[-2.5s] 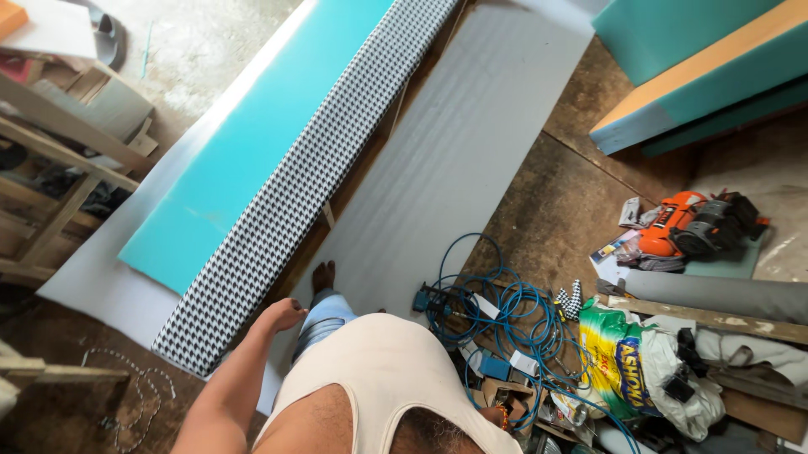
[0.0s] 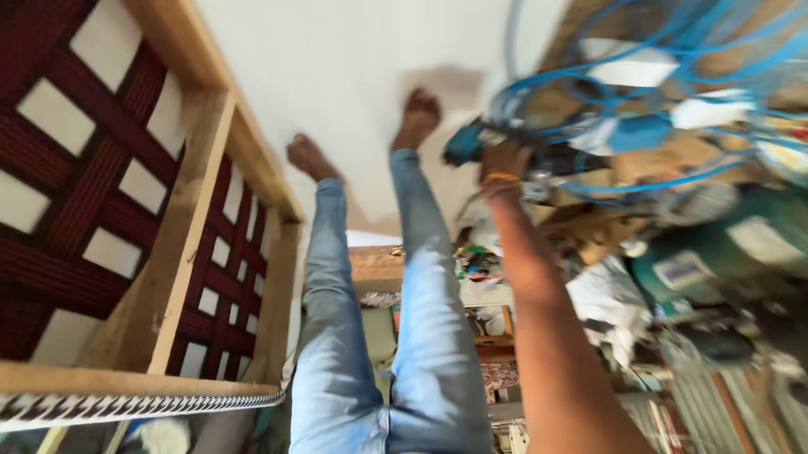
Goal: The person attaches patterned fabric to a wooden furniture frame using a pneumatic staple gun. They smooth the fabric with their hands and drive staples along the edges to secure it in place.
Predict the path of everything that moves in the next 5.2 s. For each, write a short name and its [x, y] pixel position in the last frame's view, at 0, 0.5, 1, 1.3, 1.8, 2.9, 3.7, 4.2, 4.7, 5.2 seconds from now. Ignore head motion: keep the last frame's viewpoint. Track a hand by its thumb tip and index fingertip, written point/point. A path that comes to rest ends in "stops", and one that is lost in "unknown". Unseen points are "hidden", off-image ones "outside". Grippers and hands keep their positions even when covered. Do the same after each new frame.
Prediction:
blue pneumatic staple gun: [477, 141] [541, 199] hidden hidden hidden hidden hidden hidden hidden hidden
right hand: [488, 159]/[495, 152] [469, 192]/[478, 181] outside unknown

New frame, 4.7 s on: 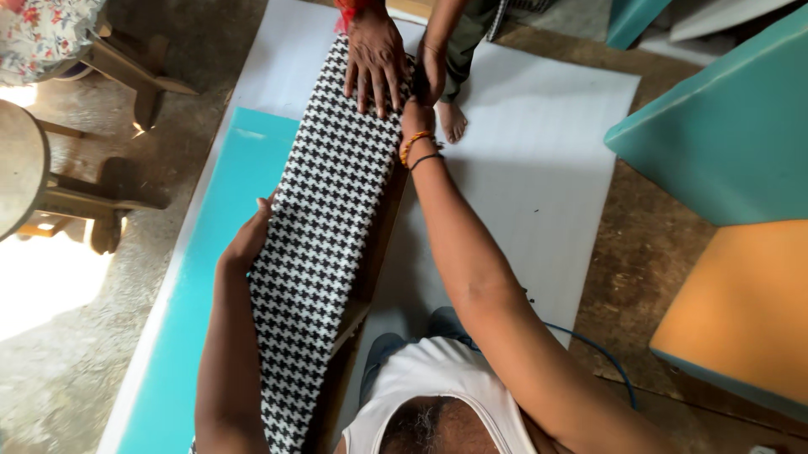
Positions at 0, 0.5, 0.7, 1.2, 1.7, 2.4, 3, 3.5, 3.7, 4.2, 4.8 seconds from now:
black and white houndstooth fabric: [322, 233] [319, 233] [332, 223] [347, 224] [354, 229] [336, 228] [319, 227] [295, 228] [293, 236] [277, 240] [255, 240]
left hand: [263, 196]/[277, 189] [286, 133]/[299, 122] [313, 80]/[326, 69] [285, 80]/[298, 72] [307, 52]/[307, 30] outside [411, 116]/[412, 93] [365, 94]/[360, 63] [378, 123]/[388, 97] [365, 138]/[388, 114] [356, 146]/[376, 111]
right hand: [414, 84]/[405, 99] [413, 83]/[405, 102] [423, 87]/[413, 111] [432, 93]/[425, 117] [442, 105]/[430, 111] [426, 98]/[413, 111] [410, 114]/[392, 108] [394, 112]/[379, 114] [391, 119]/[375, 114] [462, 265]/[471, 262] [472, 303]/[483, 296]

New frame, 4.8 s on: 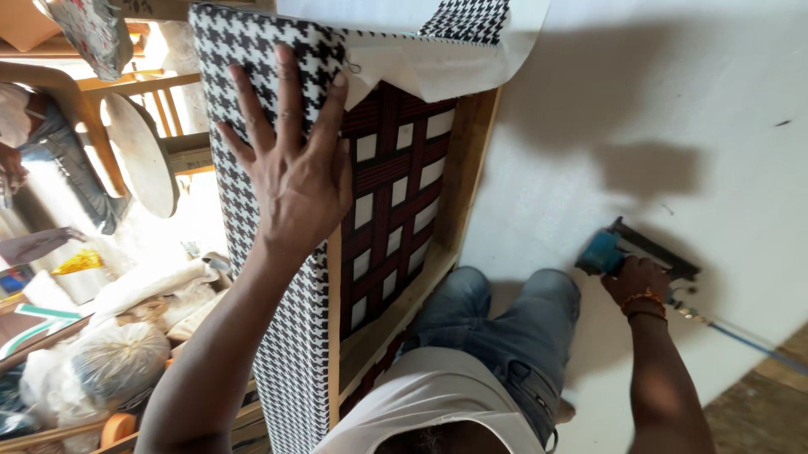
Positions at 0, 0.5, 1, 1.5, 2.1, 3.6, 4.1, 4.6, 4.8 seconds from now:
blue pneumatic staple gun: [627, 259] [502, 133] [427, 140] [609, 180] [620, 249] stops
black and white houndstooth fabric: [284, 252] [289, 267] [287, 260] [281, 261] [327, 233] [378, 196] [385, 222] [363, 211] [357, 230]
left hand: [337, 139]/[341, 75] [345, 140]/[322, 65] [347, 137]/[325, 64] [357, 126]/[325, 45] [341, 43]/outside [283, 71]/[288, 12] [423, 100]/[413, 24] [300, 56]/outside [391, 117]/[377, 49]
right hand: [602, 271]/[625, 258] [482, 167]/[485, 138] [429, 168]/[435, 125] [597, 186]/[600, 175] [407, 130]/[412, 124] [467, 56]/[469, 83] [456, 78]/[437, 80] [432, 66]/[428, 94] [429, 79]/[412, 68]

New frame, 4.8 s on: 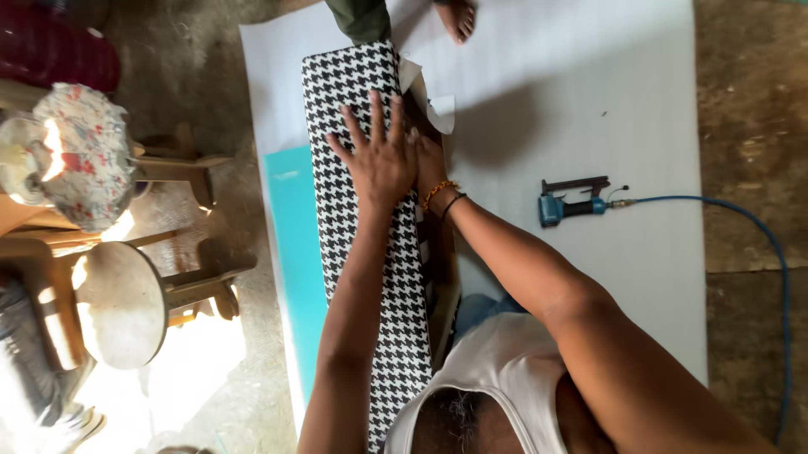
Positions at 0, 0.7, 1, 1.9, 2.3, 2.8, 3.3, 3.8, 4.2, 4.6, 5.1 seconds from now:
blue pneumatic staple gun: [571, 203] [570, 189] [568, 191] [431, 169] [434, 185] [443, 199] [581, 203] [582, 210] stops
black and white houndstooth fabric: [385, 246] [352, 237] [357, 233] [355, 257] [358, 258] [353, 261] [348, 251] [346, 248] [395, 250] [411, 239] [408, 241]
left hand: [407, 129]/[391, 95] [378, 184]/[376, 144] [372, 190]/[349, 147] [377, 188]/[356, 144] [379, 191]/[357, 140] [374, 197]/[357, 140] [386, 193]/[356, 141] [409, 159]/[371, 113] [336, 147]/[315, 123] [326, 177]/[333, 148] [258, 162]/[260, 140]
right hand: [412, 125]/[396, 128] [558, 195]/[562, 190] [554, 199]/[556, 195] [432, 201]/[427, 185] [437, 212]/[433, 200] [459, 219]/[459, 206] [571, 201]/[569, 195] [420, 214]/[412, 210] [418, 171]/[421, 163] [437, 122]/[426, 136] [442, 121]/[445, 145]

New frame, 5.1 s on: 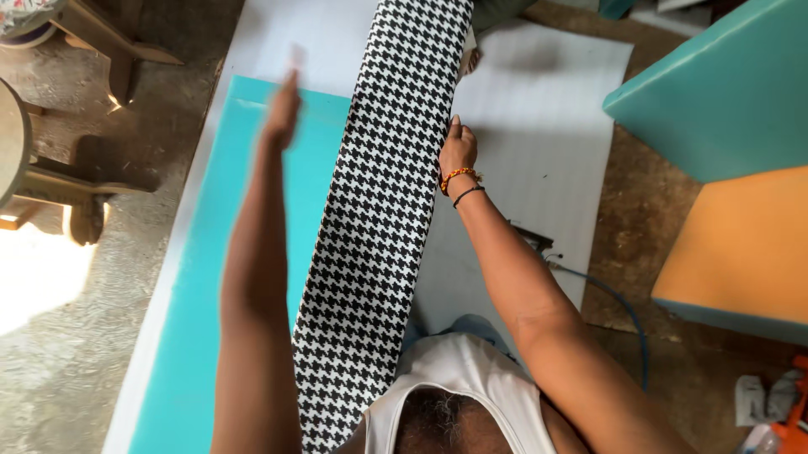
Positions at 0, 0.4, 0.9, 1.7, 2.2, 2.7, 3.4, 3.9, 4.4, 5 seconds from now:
blue pneumatic staple gun: [533, 243] [533, 243] [533, 243] [533, 243] [533, 243] [520, 240] [469, 180] [445, 175] [449, 190] [483, 205]
black and white houndstooth fabric: [376, 214] [376, 210] [372, 206] [372, 203] [370, 191] [380, 207] [366, 219] [366, 221] [361, 227] [360, 232]
left hand: [291, 54]/[291, 40] [342, 76]/[332, 48] [357, 31]/[338, 2] [429, 133]/[425, 97] [403, 161]/[412, 126] [381, 171]/[394, 132] [379, 163]/[387, 123] [383, 165]/[392, 123] [378, 175]/[393, 123] [390, 176]/[396, 119]
right hand: [456, 117]/[446, 139] [461, 127]/[447, 141] [451, 125]/[437, 143] [422, 147]/[405, 161] [432, 198]/[432, 200] [521, 247]/[528, 246] [451, 210]/[452, 205] [427, 209]/[427, 192] [432, 225]/[432, 202] [479, 234]/[486, 218]

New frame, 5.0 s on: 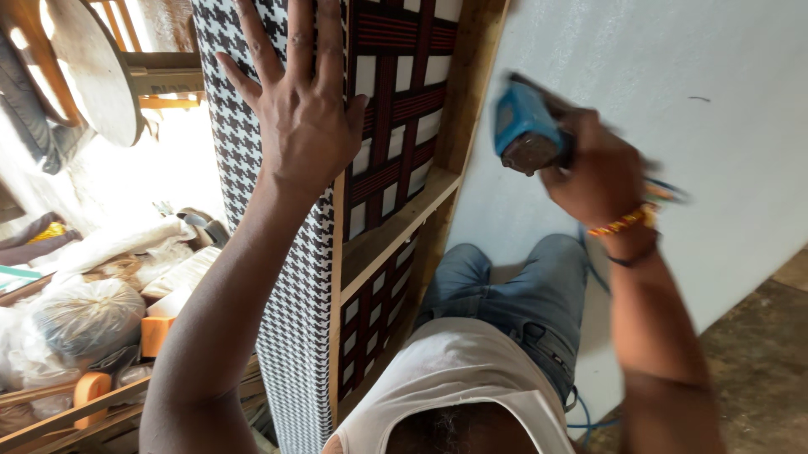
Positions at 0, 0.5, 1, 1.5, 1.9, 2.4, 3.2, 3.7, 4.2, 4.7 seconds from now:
blue pneumatic staple gun: [537, 129] [645, 212] [656, 216] [656, 216] [656, 216] [656, 216] [656, 216] [656, 216] [656, 216] [654, 203]
black and white houndstooth fabric: [284, 214] [312, 213] [335, 211] [385, 183] [376, 178] [393, 172] [352, 177] [335, 200] [298, 217] [290, 229]
right hand: [548, 162]/[563, 136] [611, 199]/[615, 195] [366, 132]/[384, 126] [449, 13]/[433, 39] [474, 7]/[468, 51] [482, 13]/[463, 16] [432, 50]/[422, 73] [412, 66]/[397, 86] [469, 125]/[479, 128] [652, 203]/[671, 196]

